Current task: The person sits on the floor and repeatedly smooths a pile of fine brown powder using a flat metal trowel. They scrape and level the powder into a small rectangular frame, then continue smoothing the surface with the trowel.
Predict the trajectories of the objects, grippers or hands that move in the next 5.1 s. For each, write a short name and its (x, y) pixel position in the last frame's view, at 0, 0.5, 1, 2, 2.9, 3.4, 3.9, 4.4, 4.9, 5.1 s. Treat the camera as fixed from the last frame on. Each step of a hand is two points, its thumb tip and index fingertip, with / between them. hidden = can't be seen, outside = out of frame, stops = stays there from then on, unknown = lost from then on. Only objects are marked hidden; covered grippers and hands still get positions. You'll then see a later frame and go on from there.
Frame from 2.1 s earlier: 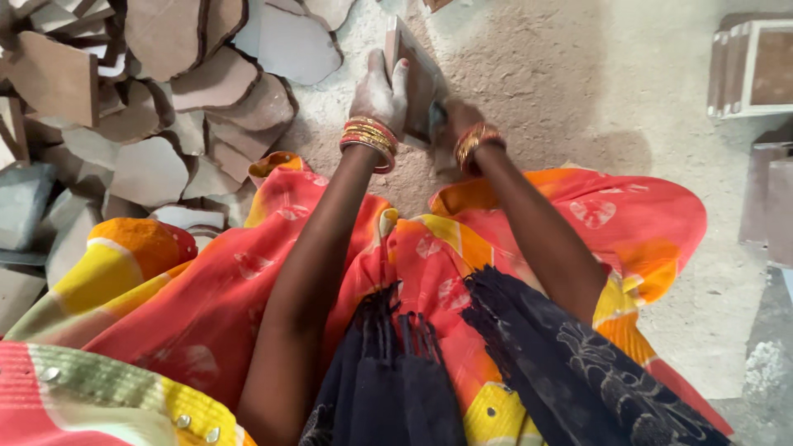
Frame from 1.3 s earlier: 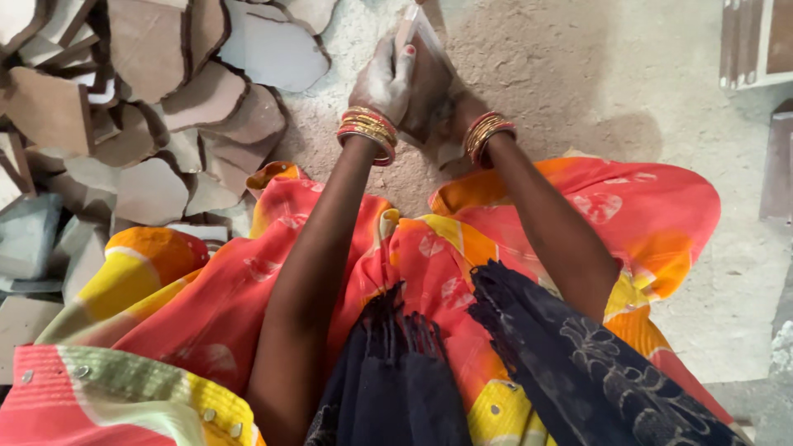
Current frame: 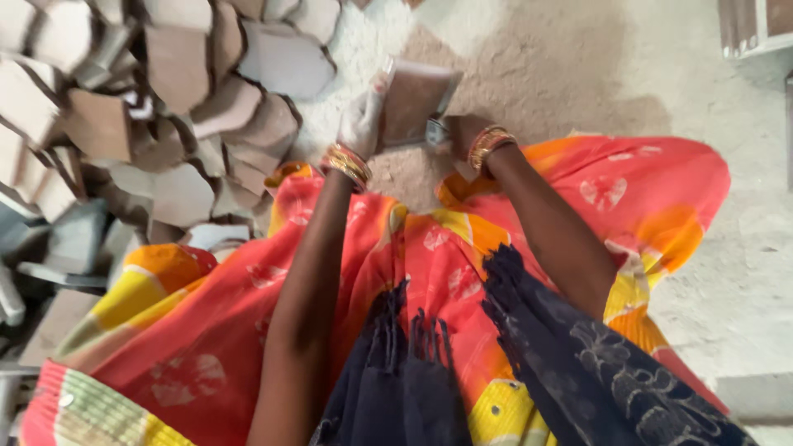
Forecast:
rectangular brown tray with pale rim: (413, 105) (368, 25) (394, 69) (460, 83) (409, 105) (411, 122) (417, 93) (394, 102) (405, 106) (407, 108)
flat grey smoothing tool: (437, 134) (531, 22) (499, 38) (455, 110) (506, 79) (487, 79) (491, 73) (461, 88) (479, 113) (478, 86)
left hand: (376, 88)/(381, 110) (320, 11)/(317, 22) (373, 59)/(359, 56) (443, 136)/(439, 122) (379, 93)/(362, 95) (350, 85)/(357, 100) (349, 108)/(358, 100) (379, 139)/(344, 135) (395, 109)/(363, 98) (398, 108)/(367, 97)
right hand: (445, 143)/(444, 127) (519, 17)/outside (489, 37)/(502, 14) (451, 132)/(447, 118) (497, 81)/(498, 60) (481, 67)/(480, 59) (479, 84)/(494, 49) (480, 105)/(468, 66) (477, 129)/(463, 101) (474, 101)/(466, 91)

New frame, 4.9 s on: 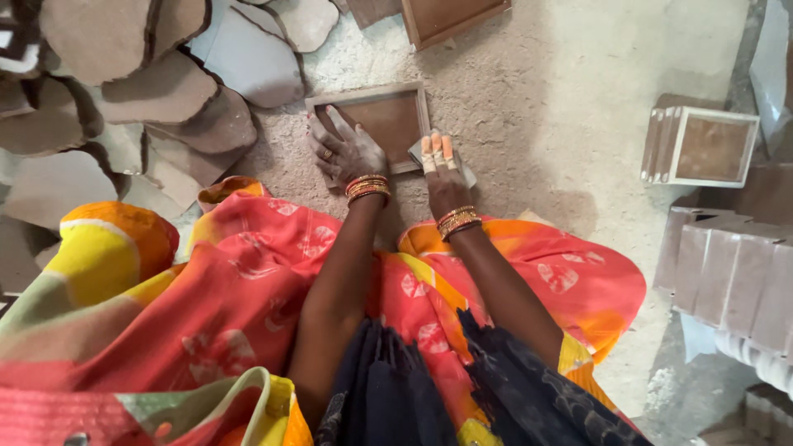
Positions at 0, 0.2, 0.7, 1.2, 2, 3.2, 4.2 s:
flat grey smoothing tool: (442, 161) (444, 131) (442, 169) (441, 151) (442, 138) (444, 180) (449, 157)
right hand: (437, 175)/(430, 144) (438, 145)/(431, 131) (444, 179)/(428, 144) (442, 159)/(430, 121) (447, 148)/(429, 108) (437, 195)/(433, 161) (450, 168)/(437, 130)

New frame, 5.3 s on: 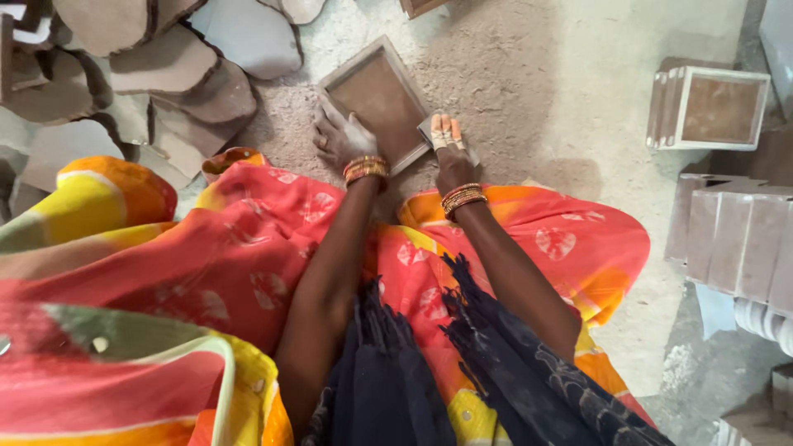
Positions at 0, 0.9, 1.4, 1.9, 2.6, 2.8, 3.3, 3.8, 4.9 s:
rectangular brown tray with pale rim: (377, 107) (366, 105) (371, 107) (375, 108) (375, 109) (372, 108) (373, 109) (372, 108) (351, 120)
flat grey smoothing tool: (446, 140) (427, 86) (432, 133) (430, 146) (427, 110) (427, 66) (429, 63) (434, 167) (444, 128)
left hand: (357, 109)/(339, 80) (340, 116)/(323, 79) (344, 122)/(327, 85) (344, 125)/(329, 89) (345, 126)/(329, 91) (344, 123)/(327, 86) (345, 122)/(328, 88) (346, 125)/(330, 89) (352, 88)/(354, 58)
right hand: (447, 159)/(436, 119) (420, 104)/(412, 84) (426, 143)/(420, 117) (423, 141)/(417, 116) (426, 114)/(413, 81) (422, 73)/(415, 53) (426, 73)/(415, 46) (429, 171)/(420, 135) (449, 151)/(451, 149)

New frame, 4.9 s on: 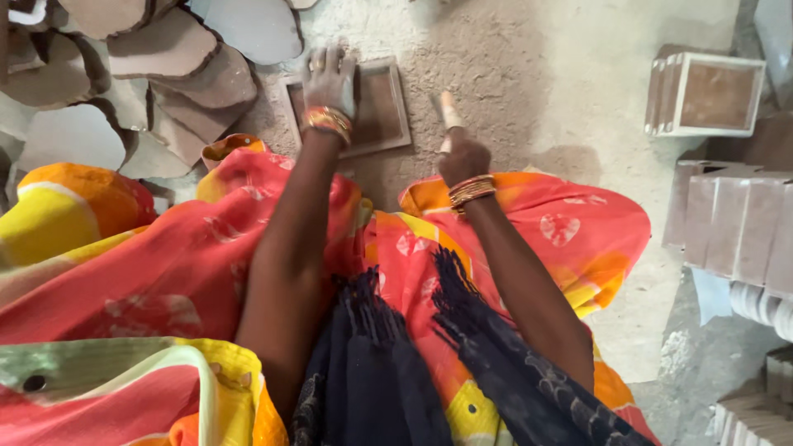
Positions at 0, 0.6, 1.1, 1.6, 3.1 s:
flat grey smoothing tool: (442, 118) (416, 117) (428, 153) (422, 88) (498, 95)
left hand: (350, 76)/(352, 47) (364, 120)/(341, 88) (368, 118)/(340, 83) (370, 116)/(341, 78) (488, 307)/(504, 297)
right hand: (447, 141)/(450, 139) (410, 129)/(401, 95) (427, 165)/(413, 133) (415, 102)/(408, 91) (494, 101)/(497, 86)

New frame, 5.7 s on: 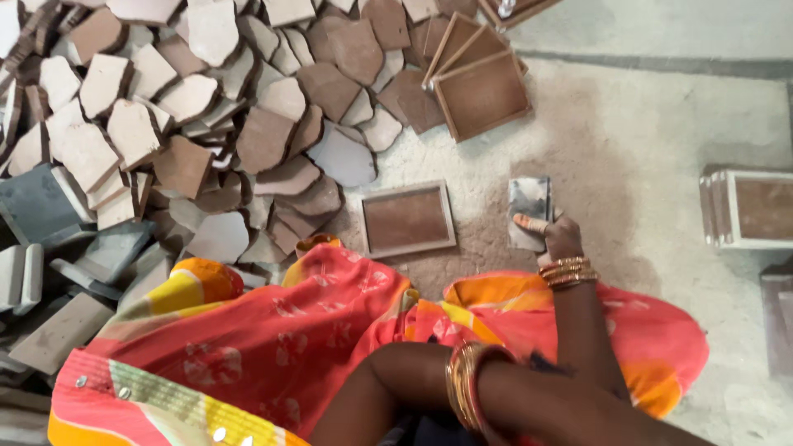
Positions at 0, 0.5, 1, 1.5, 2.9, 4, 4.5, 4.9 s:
flat grey smoothing tool: (529, 213) (473, 223) (465, 259) (467, 201) (478, 240) (469, 197) (466, 269) (472, 200)
left hand: outside (481, 285)/(457, 248) (376, 237)/(357, 221) (381, 241)/(362, 222) (415, 175)/(428, 161) (401, 242)/(393, 211) stops
right hand: (521, 218)/(525, 205) (482, 245)/(479, 227) (463, 282)/(456, 250) (470, 212)/(459, 189) (489, 264)/(486, 242) (467, 204)/(459, 174) (463, 280)/(456, 251) (467, 212)/(466, 198)

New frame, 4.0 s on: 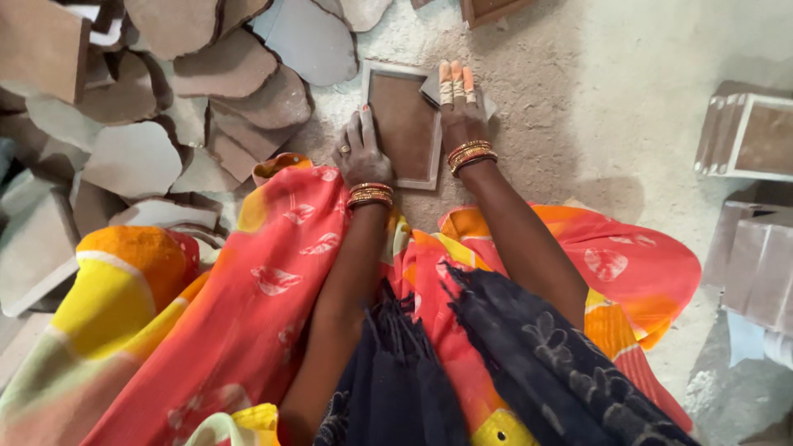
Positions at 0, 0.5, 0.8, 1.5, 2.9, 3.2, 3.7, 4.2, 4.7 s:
flat grey smoothing tool: (457, 94) (448, 181) (455, 96) (461, 92) (467, 123) (454, 178) (465, 92) (458, 131) (458, 126)
left hand: (372, 146)/(363, 107) (373, 148)/(365, 110) (373, 146)/(364, 109) (374, 138)/(367, 101) (378, 127)/(368, 91) (378, 134)/(370, 98) (382, 137)/(373, 102) (382, 141)/(372, 106) (376, 131)/(367, 95)
right hand: (453, 103)/(449, 62) (442, 193)/(439, 161) (449, 111)/(448, 92) (456, 97)/(450, 60) (464, 145)/(459, 118) (447, 201)/(441, 168) (464, 106)/(454, 80) (454, 142)/(453, 109) (453, 133)/(448, 100)

